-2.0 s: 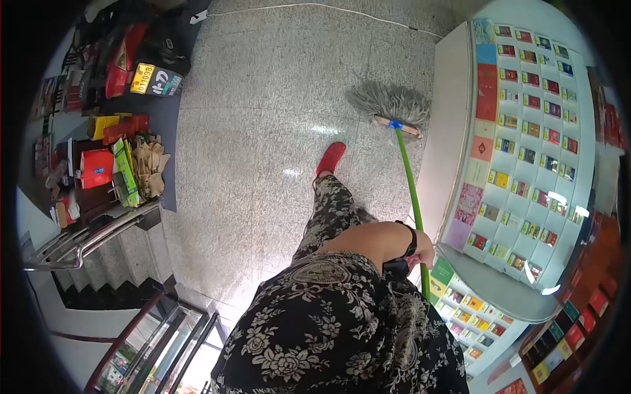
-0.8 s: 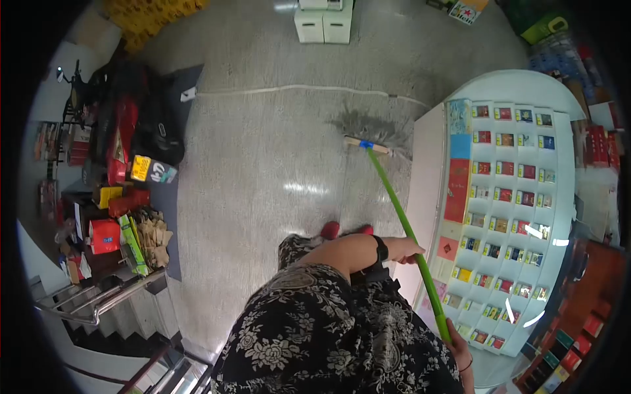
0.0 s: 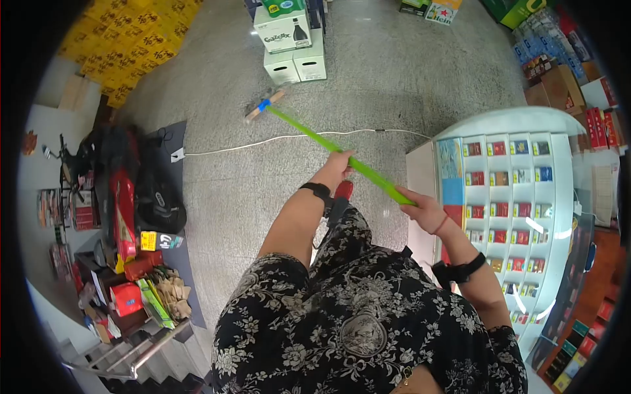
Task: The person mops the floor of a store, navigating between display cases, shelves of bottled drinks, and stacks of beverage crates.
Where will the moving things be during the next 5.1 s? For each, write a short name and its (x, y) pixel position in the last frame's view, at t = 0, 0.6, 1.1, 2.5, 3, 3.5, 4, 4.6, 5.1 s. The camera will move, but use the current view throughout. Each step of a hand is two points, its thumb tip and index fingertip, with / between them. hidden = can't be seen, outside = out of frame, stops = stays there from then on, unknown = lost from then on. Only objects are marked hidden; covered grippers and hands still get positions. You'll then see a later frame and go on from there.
grey string mop with green handle: (303, 129) (360, 105) (400, 112) (377, 55) (361, 11) outside (398, 41) (416, 2) outside
left hand: (353, 155)/(353, 161) (405, 155)/(402, 166) (440, 169)/(432, 179) (420, 103)/(413, 116) (388, 40)/(386, 46) (386, 25)/(381, 29) (422, 89)/(418, 92) (430, 27)/(428, 32) (430, 3)/(428, 12)
right hand: (405, 210)/(400, 189) (442, 197)/(441, 180) (476, 215)/(474, 198) (440, 124)/(439, 112) (400, 37)/(402, 36) (398, 19)/(400, 18) (439, 85)/(442, 81) (432, 18)/(435, 22) (434, 3)/(437, 6)

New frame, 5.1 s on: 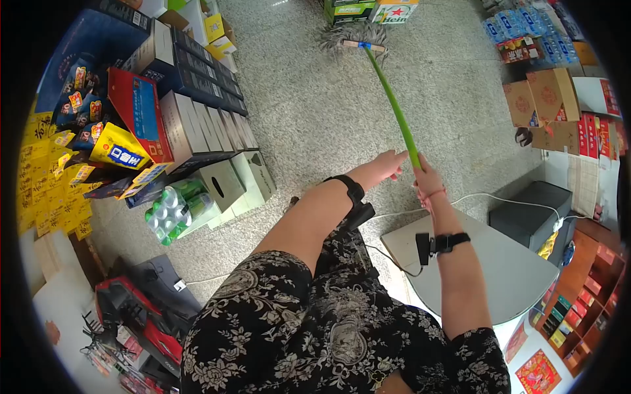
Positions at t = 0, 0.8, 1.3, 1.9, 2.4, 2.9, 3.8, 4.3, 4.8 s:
grey string mop with green handle: (385, 83) (376, 256) (384, 138) (376, 92) (343, 209) (324, 170) (273, 46) (324, 132) (286, 50)
left hand: (407, 153)/(401, 162) (396, 313)/(386, 307) (411, 208)/(403, 214) (407, 164)/(397, 172) (384, 261)/(367, 260) (374, 215)/(361, 211) (336, 79)/(325, 93) (396, 175)/(379, 176) (344, 77)/(343, 91)
right hand: (416, 169)/(418, 155) (392, 372)/(401, 358) (408, 260)/(413, 241) (401, 205)/(407, 186) (401, 345)/(405, 324) (401, 298)/(404, 277) (348, 113)/(345, 94) (432, 229)/(424, 199) (375, 99)/(368, 84)

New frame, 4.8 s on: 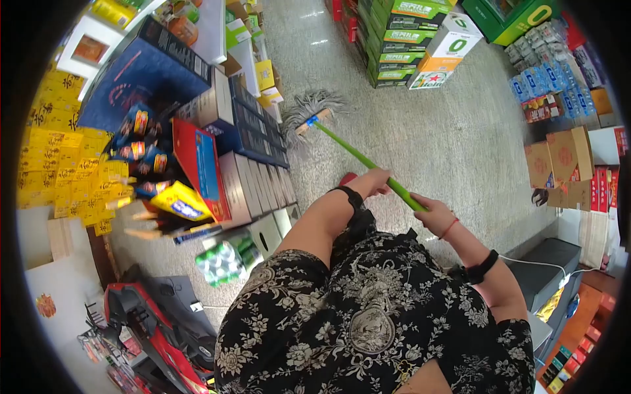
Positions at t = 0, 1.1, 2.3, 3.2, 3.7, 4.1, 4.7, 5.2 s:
grey string mop with green handle: (347, 147) (376, 128) (335, 25) (377, 80) (348, 27) outside (340, 31) (343, 51)
left hand: (391, 174)/(388, 185) (422, 168)/(414, 179) (359, 57)/(360, 63) (424, 129)/(413, 136) (387, 59)/(382, 70) (355, 18)/(352, 25) (388, 61)/(380, 73) (400, 77)/(390, 95)
right hand: (416, 214)/(412, 196) (452, 209)/(445, 188) (365, 53)/(368, 49) (447, 157)/(443, 145) (402, 58)/(400, 55) (359, 9)/(362, 9) (406, 72)/(404, 66) (434, 83)/(426, 76)

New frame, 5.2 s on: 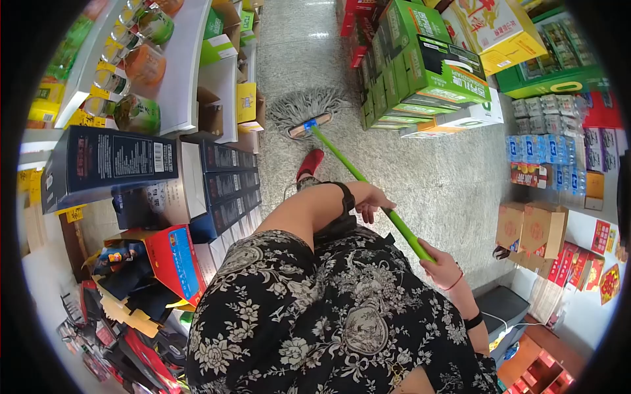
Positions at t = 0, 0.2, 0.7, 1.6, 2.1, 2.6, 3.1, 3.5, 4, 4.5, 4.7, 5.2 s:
grey string mop with green handle: (339, 155) (323, 118) (294, 26) (332, 99) (315, 50) outside (311, 15) (328, 45) outside outside outside (329, 3)
left hand: (394, 206)/(377, 210) (378, 166)/(367, 175) (325, 52)/(324, 63) (385, 150)/(373, 159) (365, 84)/(355, 98) (318, 16)/(315, 25) (348, 46)/(339, 58) (372, 95)/(362, 107) (344, 23)/(338, 33) (337, 5)/(333, 11) (345, 13)/(337, 20) (362, 36)/(352, 50)
right hand: (421, 263)/(419, 240) (404, 217)/(402, 198) (340, 63)/(341, 53) (417, 190)/(413, 171) (394, 103)/(390, 93) (326, 13)/(329, 9) (367, 57)/(365, 50) (401, 107)/(399, 98) (355, 22)/(357, 20) outside (351, 9)/(355, 9) (374, 36)/(376, 37)

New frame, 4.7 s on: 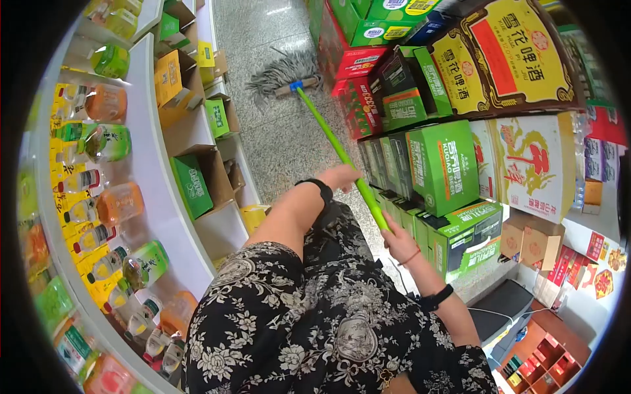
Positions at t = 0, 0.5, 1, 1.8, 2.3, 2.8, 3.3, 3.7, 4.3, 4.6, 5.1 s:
grey string mop with green handle: (321, 121) (346, 191) (309, 92) (287, 50) (314, 151) (299, 125) (255, 25) (263, 36) (307, 92) (287, 37) outside
left hand: (360, 173)/(351, 181) (390, 244)/(377, 241) (357, 146)/(347, 156) (330, 105)/(323, 112) (365, 200)/(350, 205) (358, 171)/(347, 179) (288, 52)/(286, 63) (306, 72)/(301, 84) (359, 146)/(348, 154) (330, 79)/(324, 91) (294, 1)/(293, 12)
right hand: (381, 229)/(382, 209) (408, 303)/(408, 283) (375, 197)/(376, 177) (342, 134)/(344, 116) (393, 261)/(391, 234) (389, 225)/(387, 201) (295, 60)/(299, 51) (321, 92)/(321, 76) (389, 198)/(387, 174) (339, 98)/(342, 86) (286, 1)/outside

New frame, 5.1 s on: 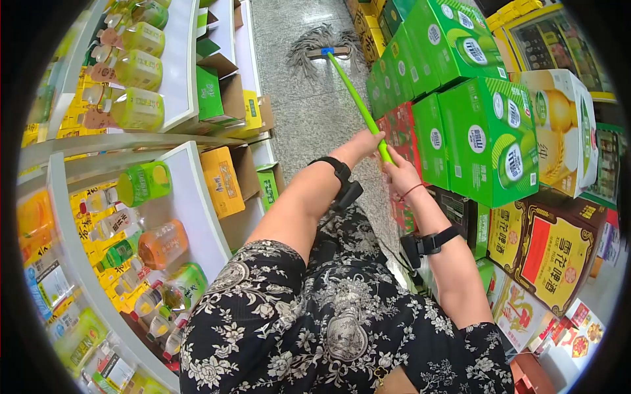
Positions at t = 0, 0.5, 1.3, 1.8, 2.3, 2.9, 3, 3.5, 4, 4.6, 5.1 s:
grey string mop with green handle: (350, 88) (362, 136) (332, 22) outside outside outside outside hidden hidden hidden hidden
left hand: (385, 134)/(380, 144) (409, 210)/(398, 211) (379, 64)/(372, 76) outside outside outside outside outside unknown
right hand: (385, 166)/(387, 148) (418, 250)/(419, 228) (390, 80)/(388, 68) outside outside outside outside outside unknown

